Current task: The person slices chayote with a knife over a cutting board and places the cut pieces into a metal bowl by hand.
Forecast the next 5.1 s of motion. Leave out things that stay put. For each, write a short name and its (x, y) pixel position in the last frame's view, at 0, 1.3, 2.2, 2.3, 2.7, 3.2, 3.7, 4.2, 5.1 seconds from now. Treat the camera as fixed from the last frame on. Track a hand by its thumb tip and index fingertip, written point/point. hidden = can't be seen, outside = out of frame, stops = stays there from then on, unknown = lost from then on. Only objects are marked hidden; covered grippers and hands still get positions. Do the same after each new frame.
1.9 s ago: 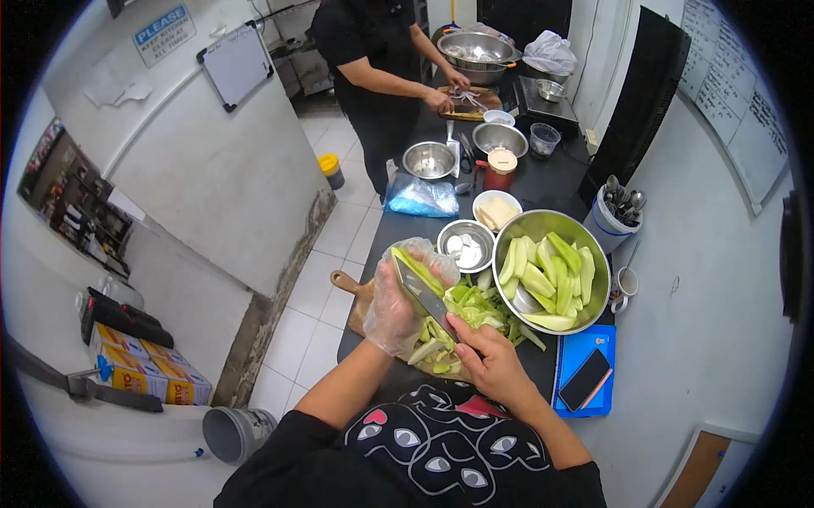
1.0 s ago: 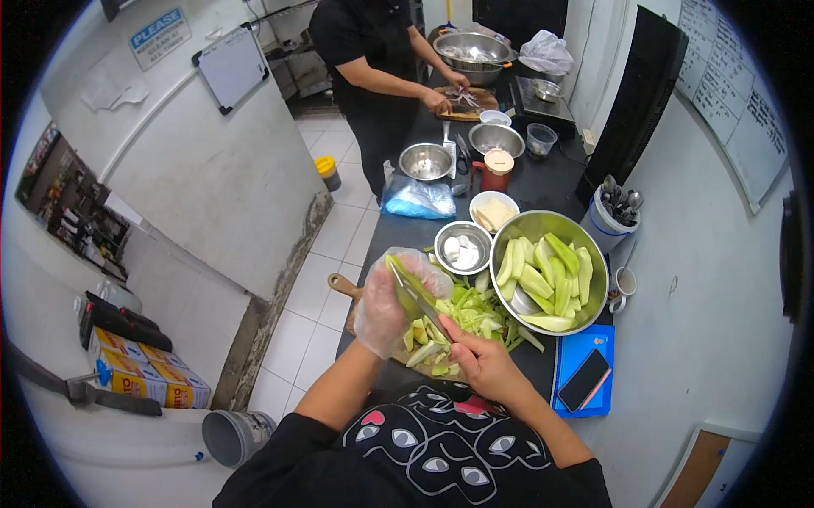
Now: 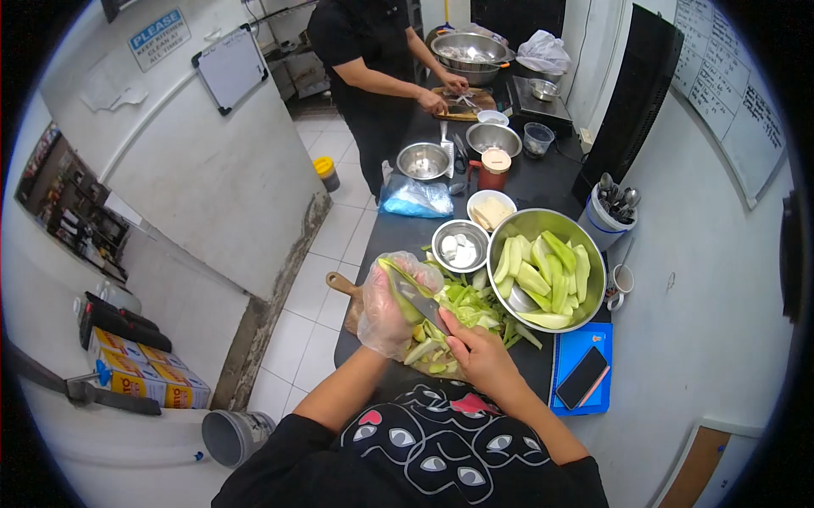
kitchen knife: (421, 300) (439, 300) (430, 319) (431, 314) (431, 308) (432, 301) (436, 293) (475, 292) (431, 300)
peeled chayote wedge: (404, 292) (418, 304) (436, 292) (439, 291) (442, 285) (439, 280) (441, 284) (432, 292) (435, 284)
left hand: (376, 266)/(410, 266) (409, 268)/(431, 271) (408, 271)/(439, 273) (411, 267)/(441, 270) (414, 257)/(444, 261) (427, 279)/(436, 268) (451, 299)/(434, 277) (407, 268)/(430, 266) (408, 267)/(428, 264)
right hand: (449, 343)/(443, 313) (459, 336)/(455, 312) (449, 356)/(464, 311) (446, 355)/(465, 307) (450, 349)/(469, 301) (450, 346)/(468, 296) (451, 338)/(466, 295) (479, 319)/(478, 296) (448, 337)/(462, 294)

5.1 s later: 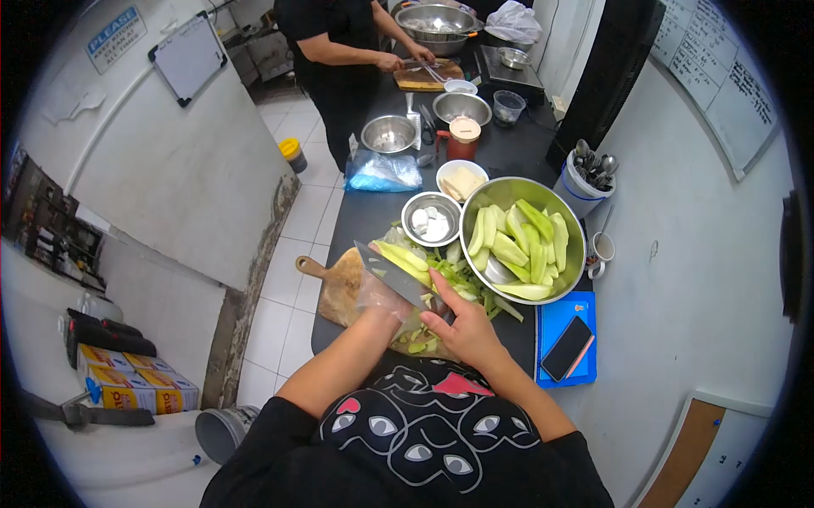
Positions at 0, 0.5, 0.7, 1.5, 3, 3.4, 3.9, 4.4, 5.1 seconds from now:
kitchen knife: (401, 281) (402, 276) (459, 241) (450, 226) (423, 251) (432, 277) (402, 303) (392, 299) (441, 321)
peeled chayote wedge: (406, 262) (403, 258) (391, 260) (417, 286) (410, 287) (391, 286) (389, 274) (398, 279) (427, 282)
left hand: (376, 246)/(397, 242) (371, 243)/(396, 242) (350, 239)/(384, 232) (410, 277)/(425, 272) (410, 296)/(412, 266) (379, 264)/(400, 261) (379, 261)/(402, 268) (382, 269)/(403, 278) (425, 274)/(420, 263)
right hand: (422, 319)/(434, 272) (421, 320)/(440, 267) (444, 288)/(446, 265) (456, 277)/(468, 250) (435, 285)/(427, 272) (445, 299)/(453, 282) (433, 335)/(435, 294) (423, 331)/(428, 288) (446, 334)/(431, 303)

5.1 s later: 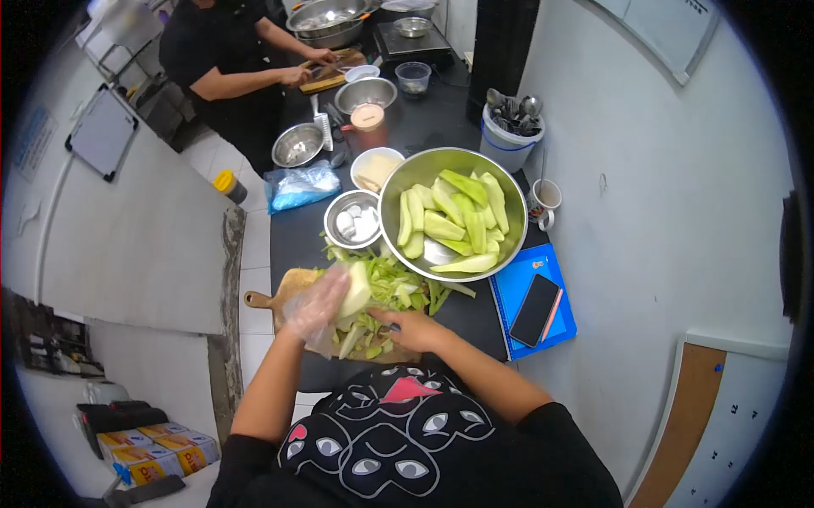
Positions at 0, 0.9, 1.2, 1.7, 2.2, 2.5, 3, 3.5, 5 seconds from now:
kitchen knife: (382, 324) (399, 311) (401, 316) (402, 310) (396, 267) (361, 274) (337, 252) (342, 286) (302, 354)
peeled chayote wedge: (356, 288) (473, 262) stops
long tapered chayote piece: (468, 264) (464, 254) (462, 250) (486, 220) (334, 279) (295, 308) (279, 298) (265, 306) (285, 305)
left hand: (343, 286)/(341, 273) (459, 262)/(464, 254) (482, 265)/(481, 252) (470, 213)/(490, 245) (322, 270)/(358, 270) (290, 292)/(329, 284) (269, 280)/(299, 260) (213, 282)/(248, 242) (267, 261)/(283, 251)
right hand: (391, 335)/(366, 308) (397, 318)/(392, 307) (397, 323)/(393, 311) (402, 320)/(398, 307) (409, 298)/(403, 280) (378, 311)/(376, 283) (338, 330)/(343, 279) (339, 337)/(336, 281) (346, 370)/(331, 330)

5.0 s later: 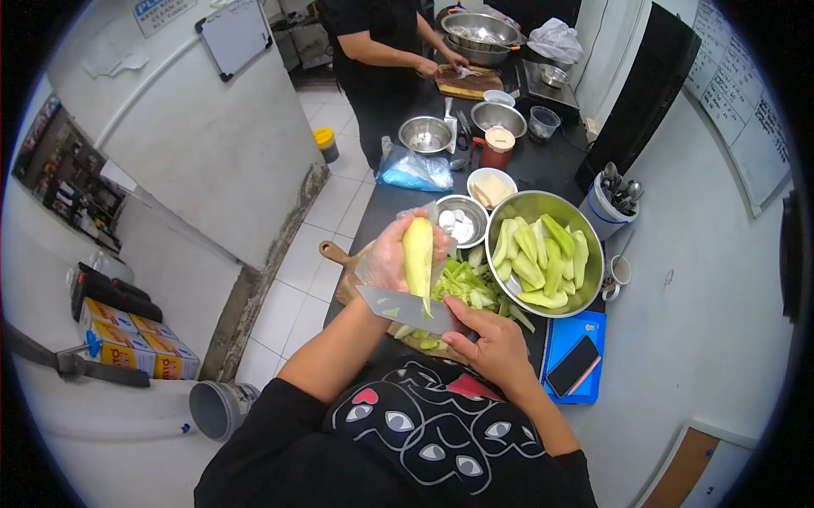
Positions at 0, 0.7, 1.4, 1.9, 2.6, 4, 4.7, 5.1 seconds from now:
kitchen knife: (410, 310) (415, 301) (416, 266) (442, 242) (425, 274) (439, 256) (435, 254) (444, 250)
long tapered chayote piece: (418, 259) (417, 256) (429, 257) (430, 269) (432, 259) (439, 264) (450, 265) (457, 270)
left hand: (405, 215)/(425, 214) (406, 214)/(419, 211) (411, 225)/(426, 224) (406, 223)/(436, 225) (422, 231)/(440, 235) (440, 252)/(458, 250) (442, 276)/(435, 274) (445, 292)/(450, 270)
right hand: (444, 340)/(448, 299) (448, 331)/(453, 292) (448, 304)/(461, 266) (459, 276)/(451, 272) (447, 306)/(458, 275) (464, 293)/(467, 262) (460, 294)/(471, 252) (465, 286)/(472, 253)

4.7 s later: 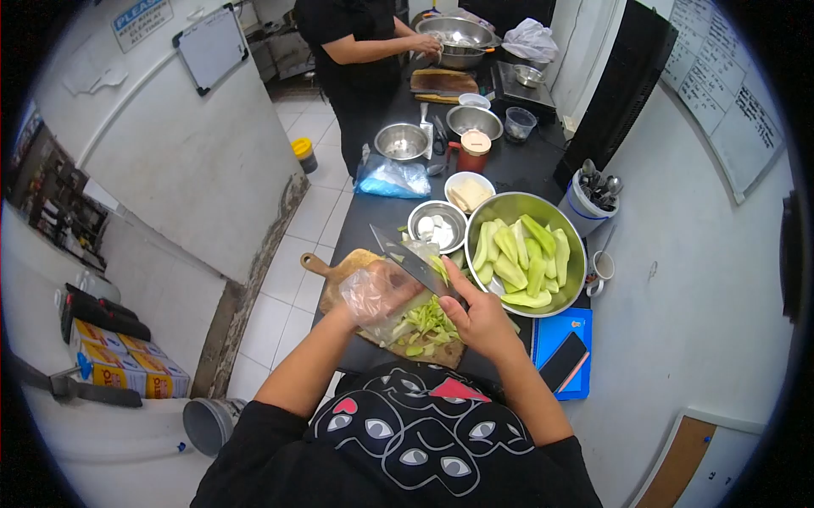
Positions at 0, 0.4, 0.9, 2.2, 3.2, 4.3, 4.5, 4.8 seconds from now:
kitchen knife: (412, 263) (421, 258) (446, 246) (388, 274) (402, 257) (426, 271) (400, 279) (396, 285)
long tapered chayote piece: (429, 273) (435, 278) (411, 298) (409, 268) (411, 279) (405, 286) (397, 273) (393, 263)
left hand: (420, 284)/(415, 282) (424, 300)/(428, 278) (404, 287)/(427, 266) (388, 247)/(418, 253) (399, 259)/(427, 260) (393, 253)/(414, 271) (379, 236)/(406, 246) (369, 231)/(400, 240)
right hand: (439, 302)/(448, 259) (444, 294)/(449, 259) (468, 262)/(424, 275) (415, 308)/(428, 267) (427, 296)/(425, 265) (441, 281)/(428, 272) (423, 311)/(429, 283) (420, 316)/(431, 282)

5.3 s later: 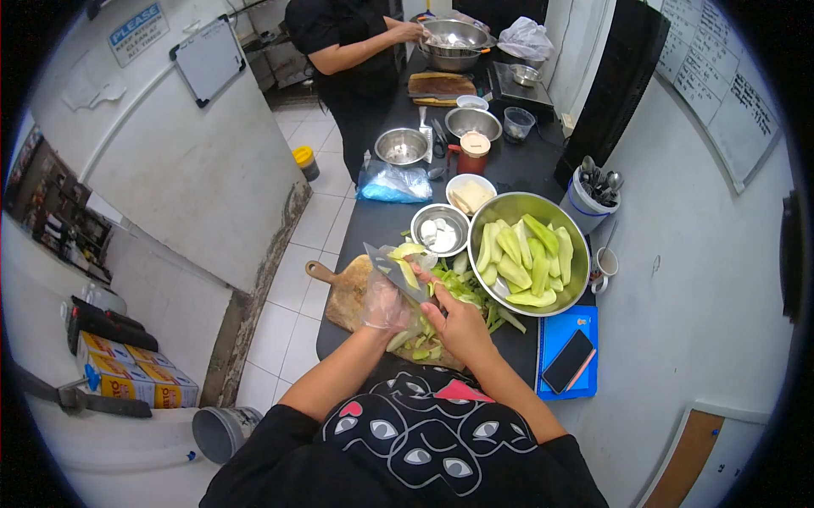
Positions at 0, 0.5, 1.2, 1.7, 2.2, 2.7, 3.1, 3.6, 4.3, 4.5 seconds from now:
kitchen knife: (399, 276) (412, 265) (399, 283) (405, 293) (392, 291) (418, 301) (444, 297) (415, 265) (417, 308) (412, 322)
long tapered chayote piece: (406, 274) (415, 288) (399, 295) (383, 311) (391, 314) (369, 313) (382, 285) (410, 283) (379, 280) (379, 278)
left hand: (381, 253)/(408, 258) (392, 260)/(418, 259) (381, 260)/(399, 257) (374, 274)/(396, 271) (385, 282)/(386, 283) (371, 273)/(381, 278) (366, 239)/(388, 245) (380, 241)/(406, 235) (361, 241)/(380, 238) (365, 236)/(379, 234)
right hand: (424, 309)/(433, 281) (432, 290)/(428, 301) (421, 311)/(428, 287) (422, 305)/(424, 330) (412, 315)/(419, 305) (430, 313)/(442, 340) (449, 324)/(458, 327) (419, 323)/(424, 305) (441, 337)/(445, 314) (445, 343)/(447, 325)

